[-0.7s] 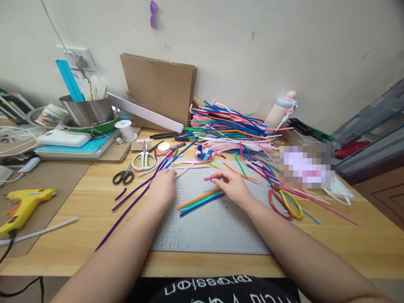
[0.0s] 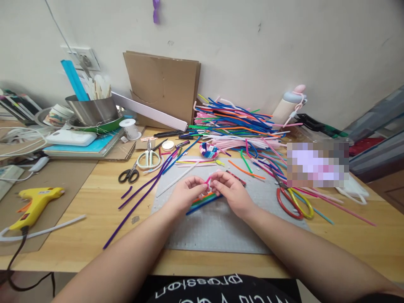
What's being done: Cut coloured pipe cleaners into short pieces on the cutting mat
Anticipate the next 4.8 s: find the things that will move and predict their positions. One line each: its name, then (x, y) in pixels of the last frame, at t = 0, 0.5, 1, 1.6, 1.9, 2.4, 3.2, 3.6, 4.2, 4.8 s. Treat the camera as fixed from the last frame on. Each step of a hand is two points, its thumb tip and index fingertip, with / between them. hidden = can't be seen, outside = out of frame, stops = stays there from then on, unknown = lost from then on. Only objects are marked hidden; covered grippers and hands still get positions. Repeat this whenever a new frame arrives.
pink coiled pipe cleaner: (209, 181) (207, 185) (210, 184) (214, 191) (219, 191) (222, 189) (203, 176) (198, 180) stops
white coiled pipe cleaner: (215, 174) (215, 174) (215, 174) (215, 174) (215, 174) (215, 174) (215, 174) (214, 176) (208, 184) (214, 186)
left hand: (211, 184)/(206, 186) (213, 195)/(209, 189) (216, 189)/(210, 192) (220, 195)/(214, 198) (221, 199)/(216, 201) (220, 200)/(215, 202) (198, 184)/(196, 187) (187, 181)/(187, 183) (212, 187)/(207, 190) (215, 189)/(211, 198)
right hand: (212, 182)/(210, 180) (211, 186)/(212, 188) (215, 184)/(215, 184) (221, 181)/(223, 184) (228, 175)/(230, 180) (232, 172)/(233, 176) (225, 169)/(223, 166) (217, 176)/(212, 174) (214, 186)/(208, 184) (215, 184)/(213, 182)

